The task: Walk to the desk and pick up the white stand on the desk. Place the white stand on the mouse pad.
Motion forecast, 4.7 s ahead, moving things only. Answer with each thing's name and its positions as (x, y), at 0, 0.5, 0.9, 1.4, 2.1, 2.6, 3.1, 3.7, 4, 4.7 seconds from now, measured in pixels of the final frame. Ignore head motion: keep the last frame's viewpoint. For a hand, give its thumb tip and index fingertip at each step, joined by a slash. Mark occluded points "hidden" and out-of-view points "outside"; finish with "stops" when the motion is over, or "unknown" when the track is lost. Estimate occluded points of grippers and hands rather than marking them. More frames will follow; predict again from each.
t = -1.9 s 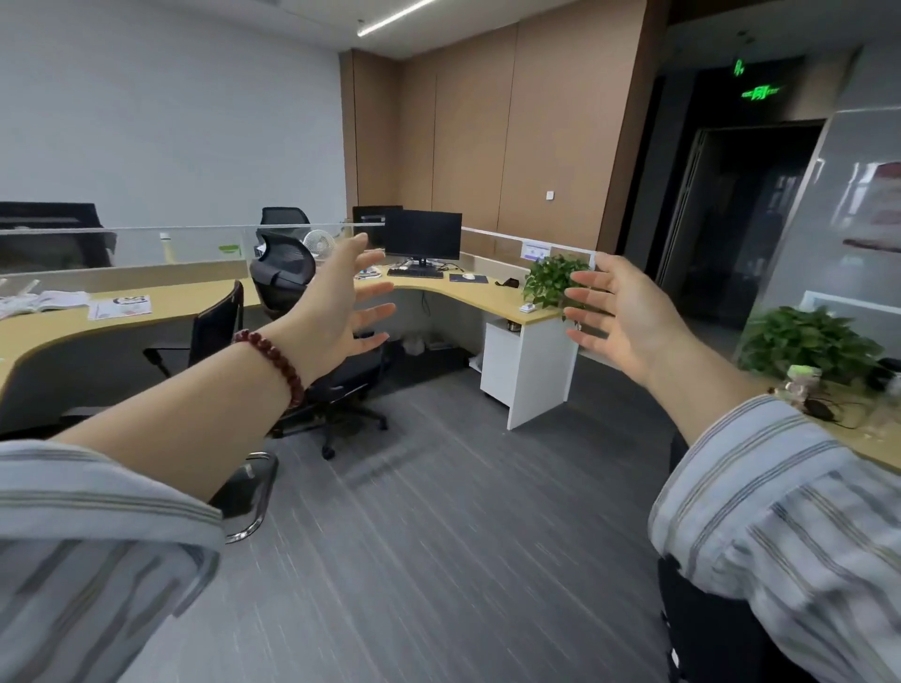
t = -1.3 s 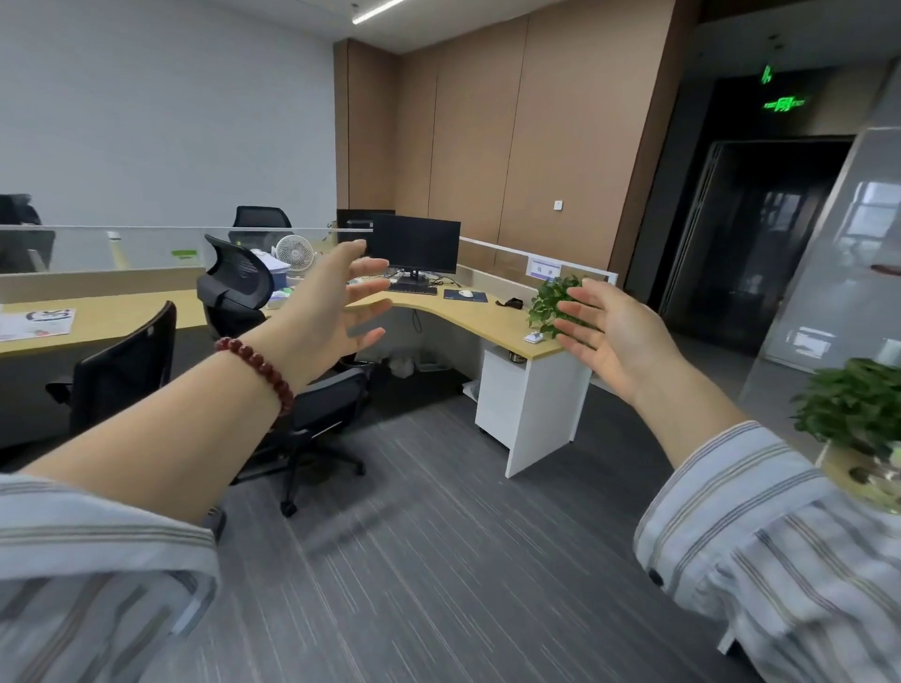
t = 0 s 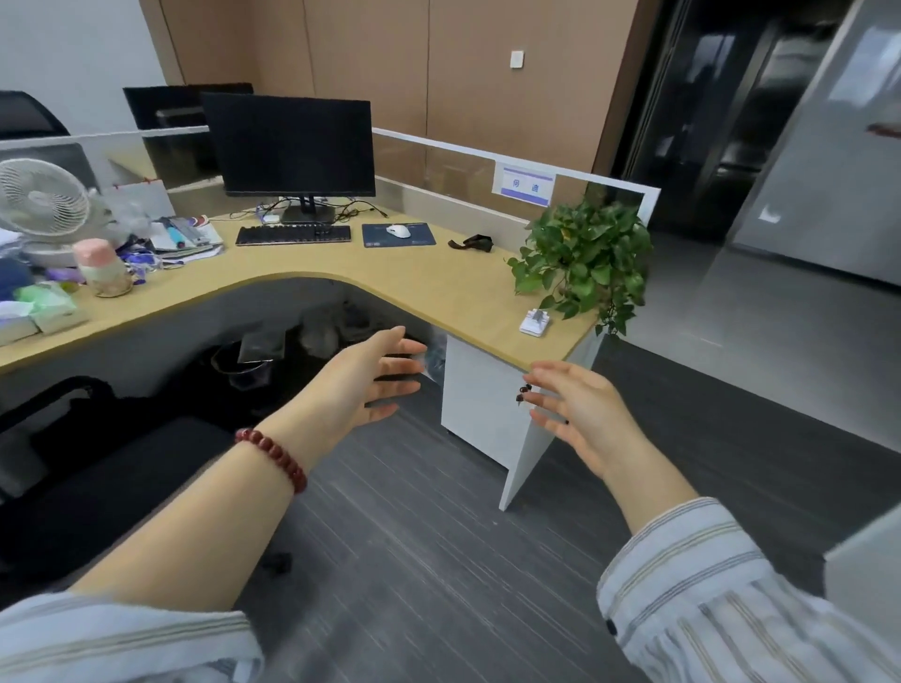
white folding phone stand: (535, 323) (535, 323) (535, 323) (535, 323) (535, 322) (534, 323) (500, 273) (394, 219) (369, 210) (370, 226)
left hand: (403, 329)/(430, 349) (482, 229)/(491, 242) (506, 228)/(514, 239) (536, 248)/(541, 256) (540, 300)/(536, 311) (539, 305)/(536, 314) (502, 266)/(505, 264) (389, 210)/(392, 211) (362, 204)/(365, 206) (363, 221)/(365, 222)
right hand: (533, 371)/(527, 365) (540, 270)/(544, 268) (554, 266)/(555, 265) (559, 276)/(559, 277) (542, 308)/(542, 319) (541, 312)/(539, 321) (501, 266)/(499, 271) (394, 206)/(398, 211) (369, 198)/(372, 200) (370, 216)/(374, 216)

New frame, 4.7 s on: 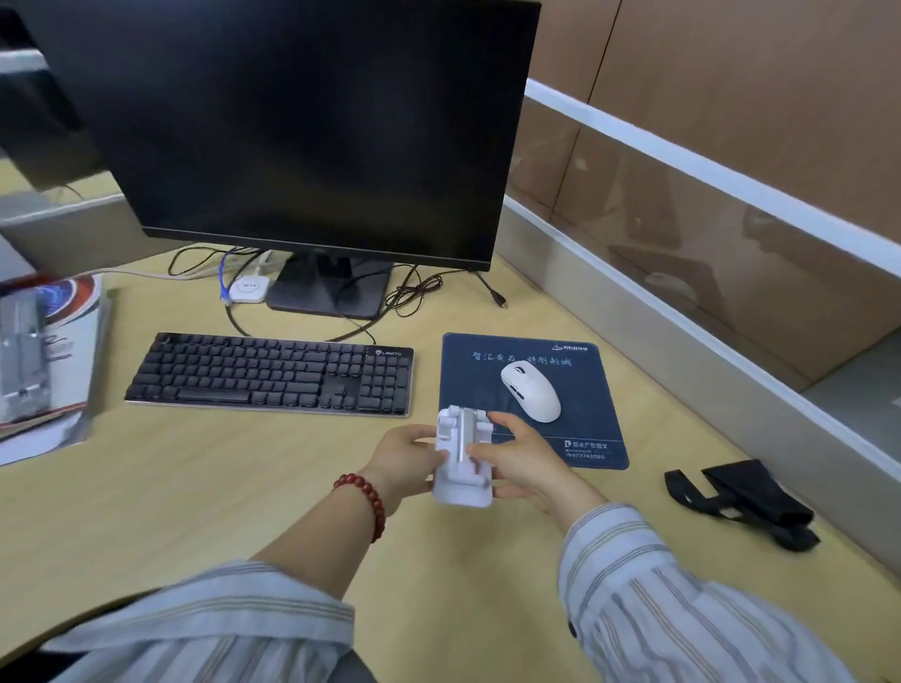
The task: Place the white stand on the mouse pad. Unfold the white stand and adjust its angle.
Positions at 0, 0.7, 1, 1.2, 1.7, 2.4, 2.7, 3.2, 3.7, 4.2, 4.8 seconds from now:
white folding phone stand: (463, 456) (463, 442) (463, 437) (462, 431) (461, 430) (461, 426) (460, 428) (461, 428) (461, 427) (463, 397) (468, 379)
left hand: (442, 458)/(449, 439) (445, 438)/(453, 426) (444, 436)/(456, 427) (443, 431)/(455, 422) (446, 425)/(440, 401) (459, 452)/(454, 396) (458, 463)/(446, 399) (460, 462)/(443, 407) (463, 463)/(446, 405) (451, 350)/(488, 380) (441, 348)/(486, 367)
right hand: (468, 448)/(481, 414) (463, 433)/(477, 413) (466, 427)/(475, 410) (464, 421)/(473, 404) (463, 419)/(481, 403) (456, 459)/(450, 395) (456, 447)/(452, 387) (454, 444)/(451, 387) (457, 413)/(470, 421) (459, 380)/(475, 391) (459, 397)/(469, 355)

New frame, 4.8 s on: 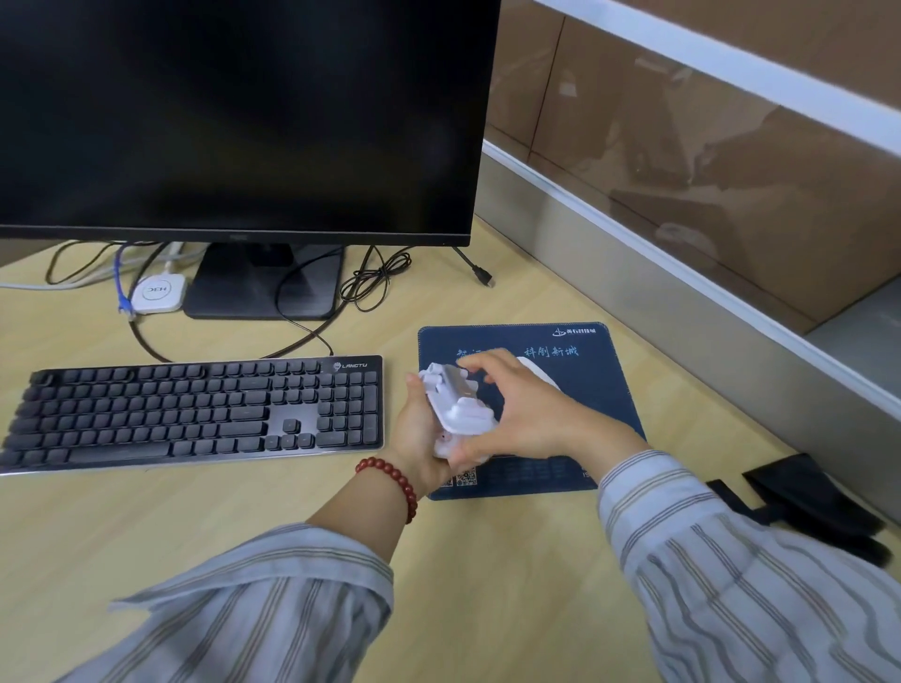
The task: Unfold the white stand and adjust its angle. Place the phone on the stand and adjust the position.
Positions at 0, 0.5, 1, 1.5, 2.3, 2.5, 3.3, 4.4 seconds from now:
white folding phone stand: (456, 404) (473, 403) (488, 375) (475, 372) (469, 417) (465, 429) stops
left hand: (417, 364)/(479, 385) (426, 359)/(503, 398) (445, 353)/(515, 403) (429, 356)/(488, 379) (461, 412)/(461, 422) (454, 421)/(453, 428) (463, 436)/(442, 412) (461, 454)/(442, 416)
right hand: (446, 447)/(454, 375) (469, 350)/(474, 368) (504, 265)/(505, 324) (497, 301)/(489, 336) (490, 360)/(477, 372) (482, 377)/(471, 389) (486, 388)/(473, 406) (468, 382)/(482, 419)

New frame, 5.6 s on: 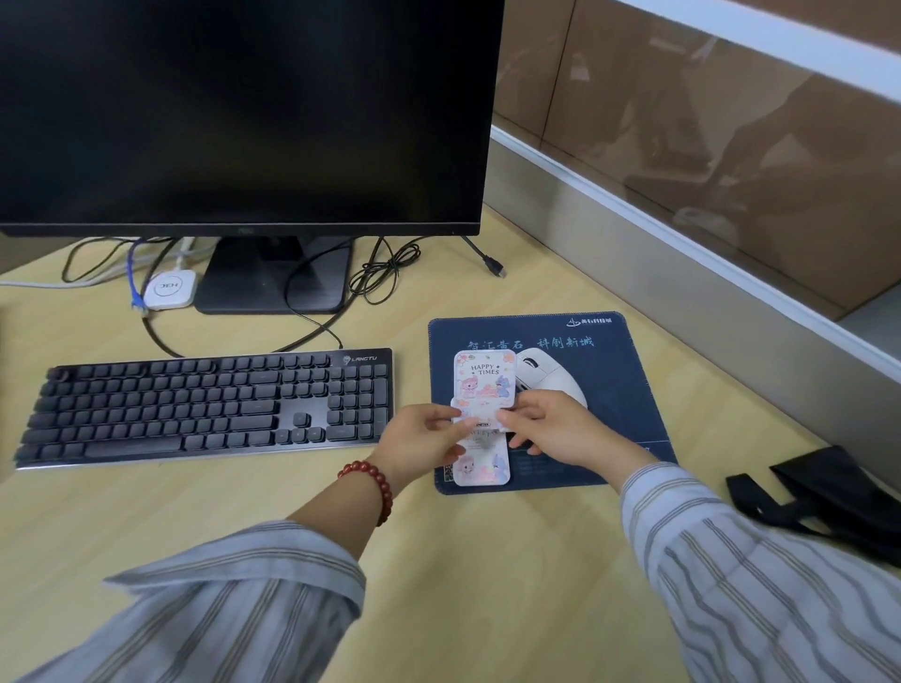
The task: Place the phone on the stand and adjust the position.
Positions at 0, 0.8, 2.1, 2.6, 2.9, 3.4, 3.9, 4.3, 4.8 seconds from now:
left hand: (477, 424)/(462, 418) (462, 458)/(443, 407) (456, 463)/(444, 443) (456, 461)/(442, 443) (456, 461)/(443, 441) (453, 452)/(450, 426) (450, 454)/(448, 430) (448, 456)/(444, 429) (448, 459)/(440, 433)
right hand: (498, 417)/(494, 414) (497, 447)/(504, 402) (487, 451)/(488, 424) (489, 453)/(484, 426) (488, 452)/(481, 425) (492, 455)/(487, 427) (489, 447)/(482, 417) stops

